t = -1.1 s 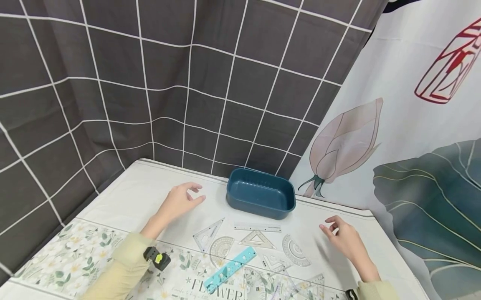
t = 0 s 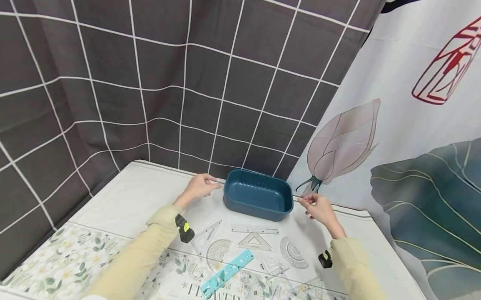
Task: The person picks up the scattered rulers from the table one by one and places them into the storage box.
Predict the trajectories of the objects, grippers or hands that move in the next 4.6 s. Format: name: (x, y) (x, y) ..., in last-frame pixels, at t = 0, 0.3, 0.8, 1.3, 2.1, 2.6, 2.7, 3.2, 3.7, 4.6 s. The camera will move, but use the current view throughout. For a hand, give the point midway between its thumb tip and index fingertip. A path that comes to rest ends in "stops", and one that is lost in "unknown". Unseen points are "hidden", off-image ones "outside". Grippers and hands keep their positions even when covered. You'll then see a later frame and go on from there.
right hand: (305, 202) (301, 200) (296, 200) (295, 199) (293, 203) (292, 204) (292, 204) (294, 205) (298, 210) (303, 233)

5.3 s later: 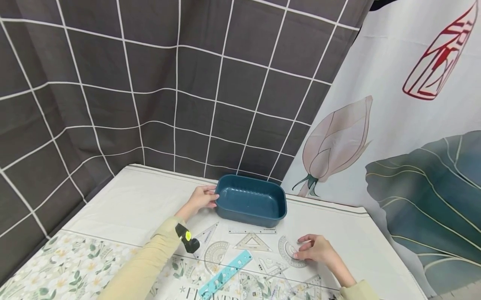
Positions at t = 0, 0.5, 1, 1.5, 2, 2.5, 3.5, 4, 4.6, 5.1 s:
clear protractor: (290, 253) (290, 252) (290, 252) (290, 251) (291, 251) (295, 242) (279, 209) (269, 201) (259, 197) (254, 200)
right hand: (300, 252) (298, 258) (299, 259) (299, 258) (301, 253) (306, 243) (289, 209) (278, 200) (268, 197) (262, 200)

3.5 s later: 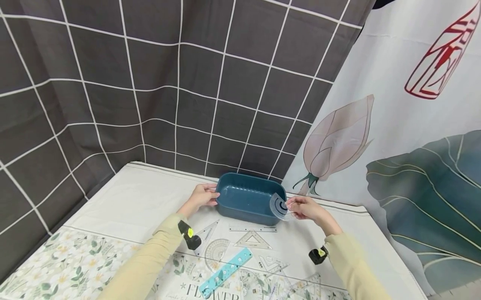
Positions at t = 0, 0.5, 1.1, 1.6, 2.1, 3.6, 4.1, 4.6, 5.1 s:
clear protractor: (280, 208) (270, 199) (260, 195) (254, 198) (250, 202) (247, 205) stops
right hand: (290, 207) (279, 198) (269, 195) (263, 198) (259, 202) (259, 208) (260, 205) (264, 201) (276, 200)

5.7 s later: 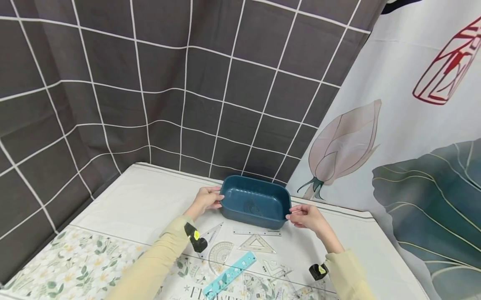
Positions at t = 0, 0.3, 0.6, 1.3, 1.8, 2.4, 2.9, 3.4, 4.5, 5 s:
clear straight ruler: (257, 232) (257, 232) (257, 232) (257, 233) (257, 234) (257, 237) (258, 237) (258, 236) (275, 229) (275, 215)
right hand: (292, 216) (294, 225) (291, 232) (282, 235) (282, 237) (282, 241) (282, 243) (282, 241) (302, 233) (302, 220)

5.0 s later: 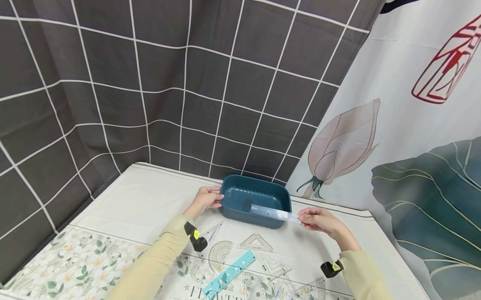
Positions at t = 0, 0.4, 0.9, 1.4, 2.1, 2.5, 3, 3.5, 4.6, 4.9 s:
clear straight ruler: (275, 214) (265, 202) (254, 204) (250, 208) stops
right hand: (301, 219) (289, 207) (276, 206) (272, 209) (272, 212) (272, 212) (272, 213) (269, 209) (264, 232) (263, 247)

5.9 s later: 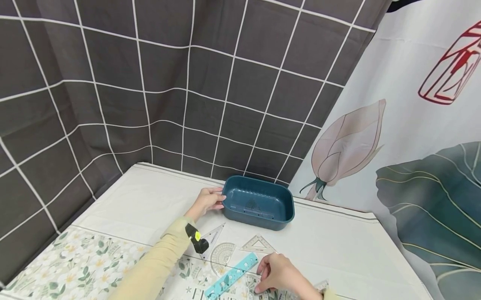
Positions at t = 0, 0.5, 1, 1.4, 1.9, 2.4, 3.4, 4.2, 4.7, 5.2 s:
clear triangular set square: (257, 287) (257, 287) (256, 288) (256, 288) (255, 285) (256, 276) (262, 235) (261, 208) (258, 205) (257, 206)
right hand: (261, 286) (255, 292) (257, 292) (257, 291) (257, 284) (259, 266) (269, 222) (271, 199) (271, 199) (271, 208)

